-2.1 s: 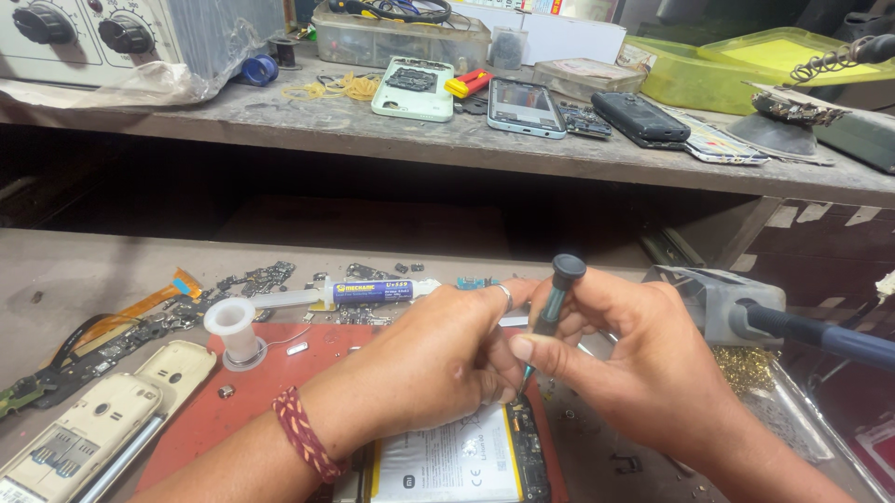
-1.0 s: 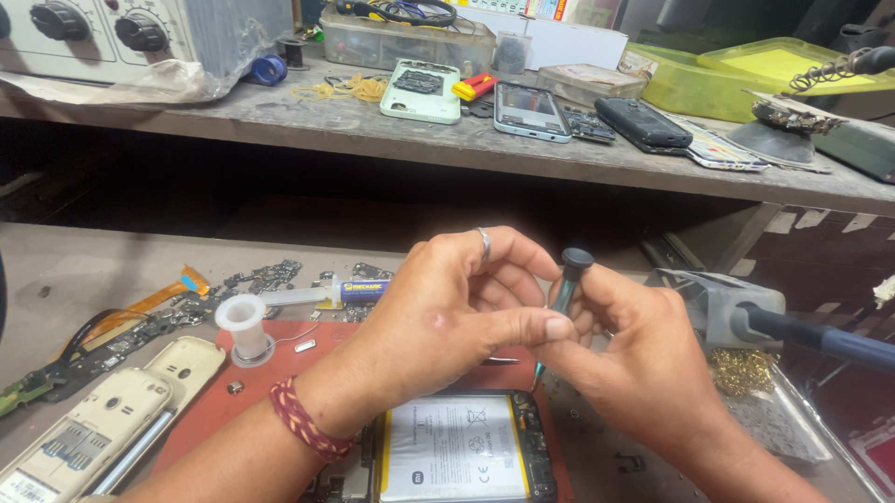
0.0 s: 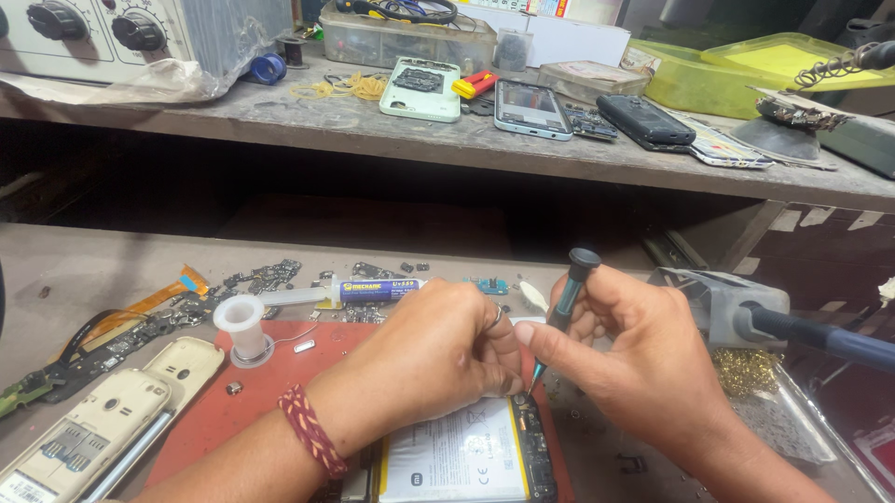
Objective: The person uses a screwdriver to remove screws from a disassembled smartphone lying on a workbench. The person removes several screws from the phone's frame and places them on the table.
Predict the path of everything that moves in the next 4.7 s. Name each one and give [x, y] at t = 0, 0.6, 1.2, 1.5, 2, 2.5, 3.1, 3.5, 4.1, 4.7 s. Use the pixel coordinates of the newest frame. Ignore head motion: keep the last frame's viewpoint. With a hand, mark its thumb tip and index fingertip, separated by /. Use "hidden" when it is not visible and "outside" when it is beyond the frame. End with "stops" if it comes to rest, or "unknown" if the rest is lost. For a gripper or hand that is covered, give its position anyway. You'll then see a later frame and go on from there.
left hand: [511, 376]/[511, 375] [512, 381]/[505, 376] [499, 380]/[500, 392] [510, 381]/[501, 394] [497, 371]/[503, 382] [504, 394]/[506, 391] [511, 386]/[514, 386] [509, 387]/[512, 389] [500, 383]/[505, 386] [500, 389]/[506, 389]

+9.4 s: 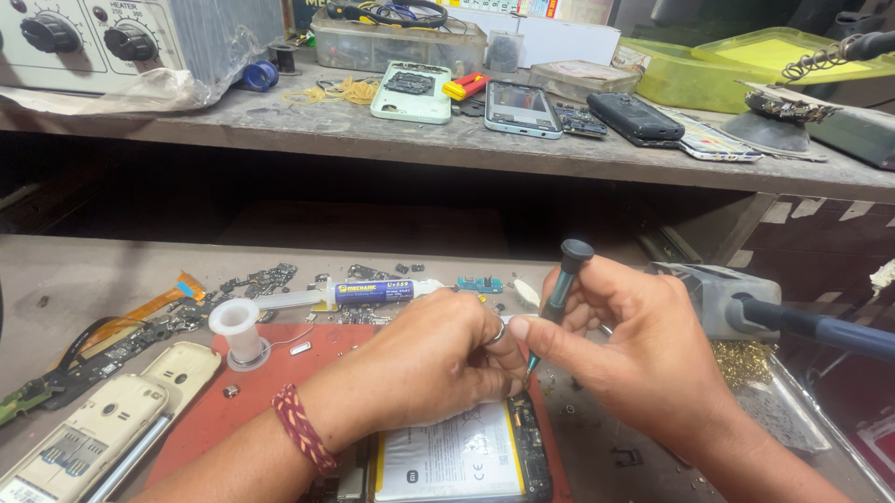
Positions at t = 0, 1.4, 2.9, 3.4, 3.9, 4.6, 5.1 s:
left hand: [509, 387]/[516, 382] [506, 387]/[507, 380] [550, 302]/[547, 289] [560, 307]/[548, 298] [550, 306]/[556, 283] [545, 307]/[557, 286] [547, 322]/[554, 295]
right hand: [521, 331]/[541, 320] [522, 336]/[541, 316] [524, 324]/[558, 324] [526, 331]/[556, 325] [538, 357]/[506, 285] [531, 362]/[516, 317] [521, 367]/[536, 336]

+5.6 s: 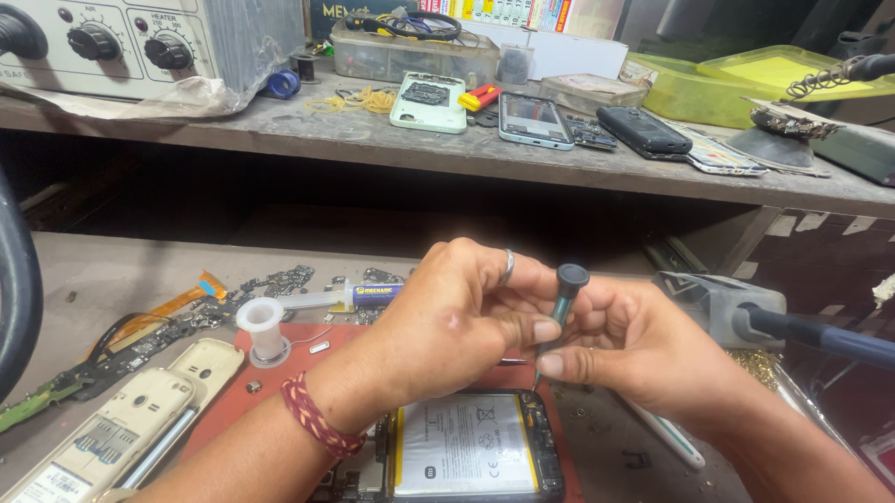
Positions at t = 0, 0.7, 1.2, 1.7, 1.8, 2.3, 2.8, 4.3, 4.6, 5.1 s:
left hand: [552, 326]/[574, 299] [560, 328]/[560, 308] [549, 324]/[570, 302] [561, 341]/[563, 312] [561, 337]/[569, 310] [547, 329]/[584, 306] [559, 341]/[563, 322] [560, 326]/[599, 295] [569, 331]/[568, 284] [545, 323]/[559, 282]
right hand: [542, 363]/[534, 339] [530, 365]/[544, 343] [545, 364]/[518, 330] [528, 368]/[541, 339] [541, 373]/[540, 335] [550, 368]/[530, 316] [539, 377]/[543, 333] [542, 365]/[517, 291] [535, 360]/[529, 302] [546, 358]/[527, 293]

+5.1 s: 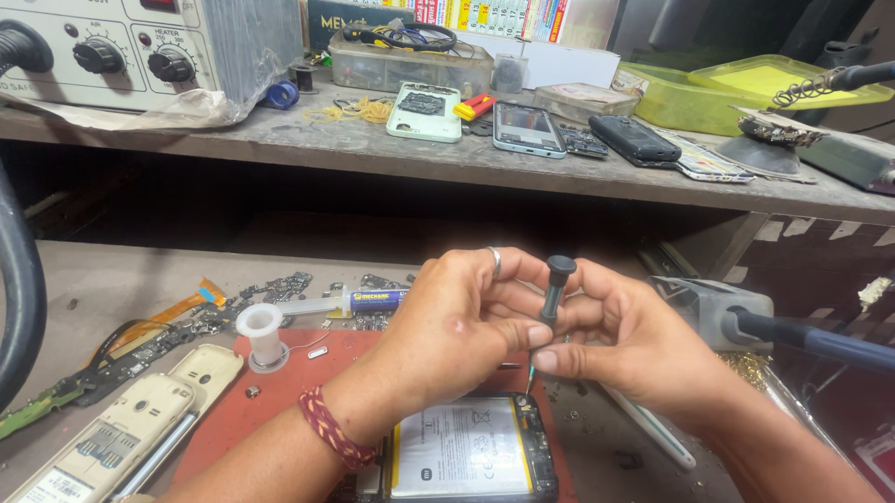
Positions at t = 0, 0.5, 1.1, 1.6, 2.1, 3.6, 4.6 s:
left hand: [539, 327]/[553, 287] [563, 345]/[554, 281] [560, 332]/[569, 273] [550, 337]/[555, 289] [562, 350]/[569, 275] [546, 341]/[561, 277] [535, 329]/[551, 274]
right hand: [541, 361]/[522, 298] [528, 363]/[538, 306] [540, 369]/[525, 297] [540, 370]/[524, 287] stops

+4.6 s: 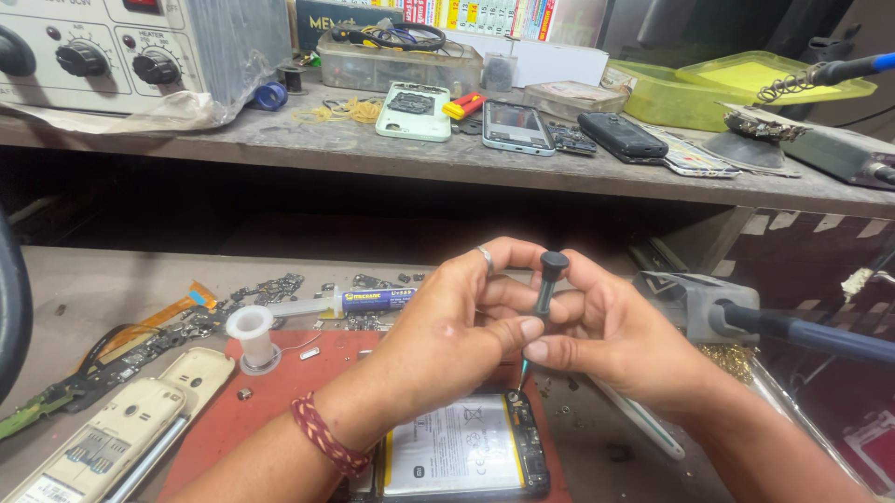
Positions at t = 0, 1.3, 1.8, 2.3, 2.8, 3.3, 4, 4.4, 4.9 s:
black and teal precision screwdriver: [538, 319] [536, 317] [541, 320] [542, 322] [540, 324] [541, 321] [563, 295] [563, 295] [555, 309]
left hand: [527, 326]/[542, 271] [535, 319]/[535, 263] [527, 323]/[543, 265] [540, 331]/[539, 265] [528, 317]/[545, 256] [520, 300]/[515, 248] [503, 342]/[510, 337] [508, 388]/[506, 381] [509, 394]/[496, 390]
right hand: [535, 351]/[516, 278] [521, 357]/[518, 292] [533, 345]/[540, 292] [525, 358]/[535, 293] [525, 358]/[535, 292] [517, 359]/[536, 300] [540, 317]/[554, 278] [533, 317]/[550, 284] [526, 329]/[537, 297]

